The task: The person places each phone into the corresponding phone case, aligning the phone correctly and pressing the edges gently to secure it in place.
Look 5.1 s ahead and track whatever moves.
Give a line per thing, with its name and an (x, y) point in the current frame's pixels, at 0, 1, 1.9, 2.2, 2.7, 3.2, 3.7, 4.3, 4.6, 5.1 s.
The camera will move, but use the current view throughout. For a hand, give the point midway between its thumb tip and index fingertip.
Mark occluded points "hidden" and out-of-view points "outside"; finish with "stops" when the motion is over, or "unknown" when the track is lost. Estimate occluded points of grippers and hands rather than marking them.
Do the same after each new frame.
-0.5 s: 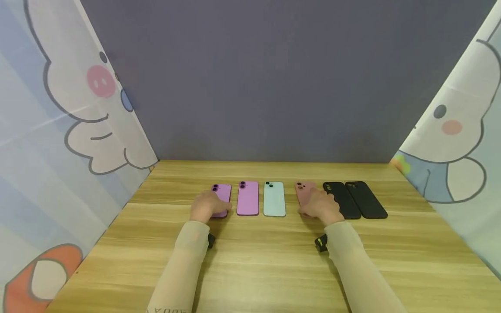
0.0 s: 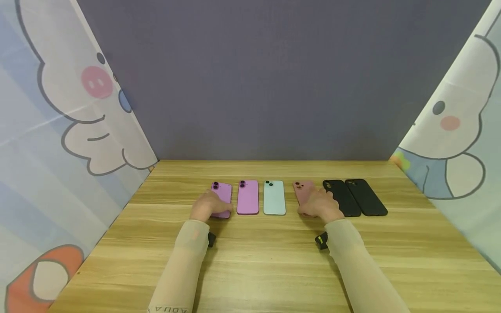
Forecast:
purple phone: (222, 199) (223, 198) (232, 192) (236, 189) (243, 186) (248, 185) (251, 184) (253, 183) (254, 182) (257, 182)
pink phone case: (306, 195) (305, 195) (301, 192) (299, 189) (296, 185) (293, 181) (292, 179) (289, 177) (286, 176) (284, 174)
left hand: (218, 208) (212, 201) (220, 191) (228, 188) (235, 186) (240, 185) (243, 185) (245, 183) (247, 183) (250, 183)
right hand: (309, 205) (306, 211) (298, 198) (296, 193) (294, 184) (291, 180) (291, 177) (287, 176) (285, 175) (282, 173)

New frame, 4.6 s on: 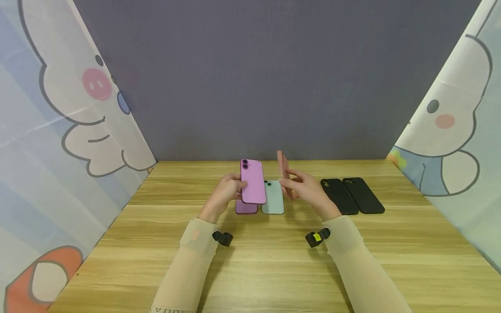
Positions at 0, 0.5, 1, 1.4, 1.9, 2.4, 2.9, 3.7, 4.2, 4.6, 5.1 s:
pink phone case: (284, 176) (282, 174) (278, 174) (276, 174) (275, 174) (272, 175) (272, 177) stops
left hand: (246, 183) (249, 183) (252, 183) (253, 182) stops
right hand: (283, 174) (280, 172) (278, 173) (276, 173) (273, 173) (272, 176) (270, 178) (271, 178) (269, 182) (269, 182) (277, 181)

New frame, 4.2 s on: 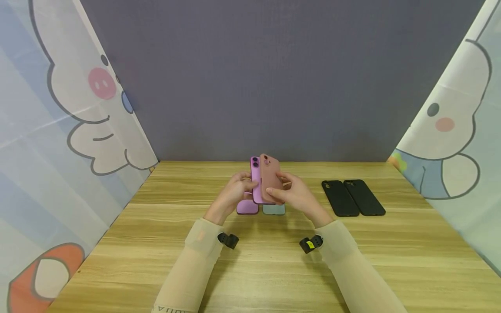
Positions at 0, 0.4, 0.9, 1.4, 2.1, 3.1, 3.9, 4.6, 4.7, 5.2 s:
pink phone case: (272, 179) (271, 179) (273, 180) (273, 180) (272, 180) (271, 181) (266, 176) (262, 173) stops
right hand: (271, 182) (272, 182) (279, 181) (279, 182) (277, 183) (277, 182) (275, 184) (275, 193) stops

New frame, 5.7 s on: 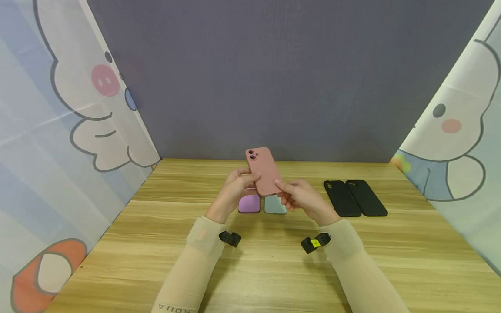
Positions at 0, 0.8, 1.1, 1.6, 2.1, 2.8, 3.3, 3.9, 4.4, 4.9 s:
left hand: (260, 174) (258, 175) (253, 171) (250, 169) (250, 167) (249, 165) (248, 162) (245, 164) stops
right hand: (277, 191) (281, 192) (283, 193) (282, 191) (283, 181) (282, 182) (287, 183) stops

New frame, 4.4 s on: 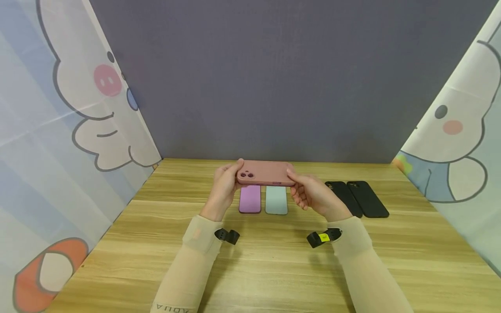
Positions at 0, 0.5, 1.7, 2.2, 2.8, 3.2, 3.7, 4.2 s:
left hand: (244, 162) (245, 164) (246, 163) (253, 168) stops
right hand: (292, 184) (291, 184) (290, 183) (294, 178) (293, 178) (293, 180) (292, 180) (298, 170)

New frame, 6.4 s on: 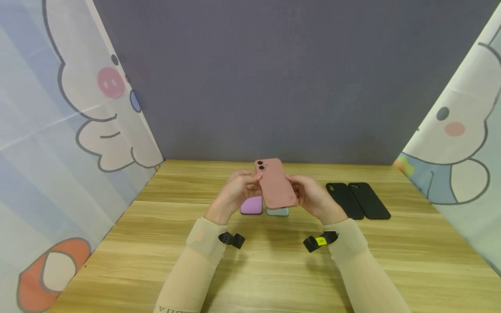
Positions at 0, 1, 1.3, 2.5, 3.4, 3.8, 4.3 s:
pink phone case: (276, 183) (270, 185) (268, 186) (252, 192) (233, 192) (222, 191) (212, 194)
left hand: (262, 178) (276, 189) (278, 201) (255, 201) (233, 201) (223, 199) (213, 204)
right hand: (285, 181) (281, 189) (279, 192) (294, 195) (334, 200) (341, 201) (343, 202)

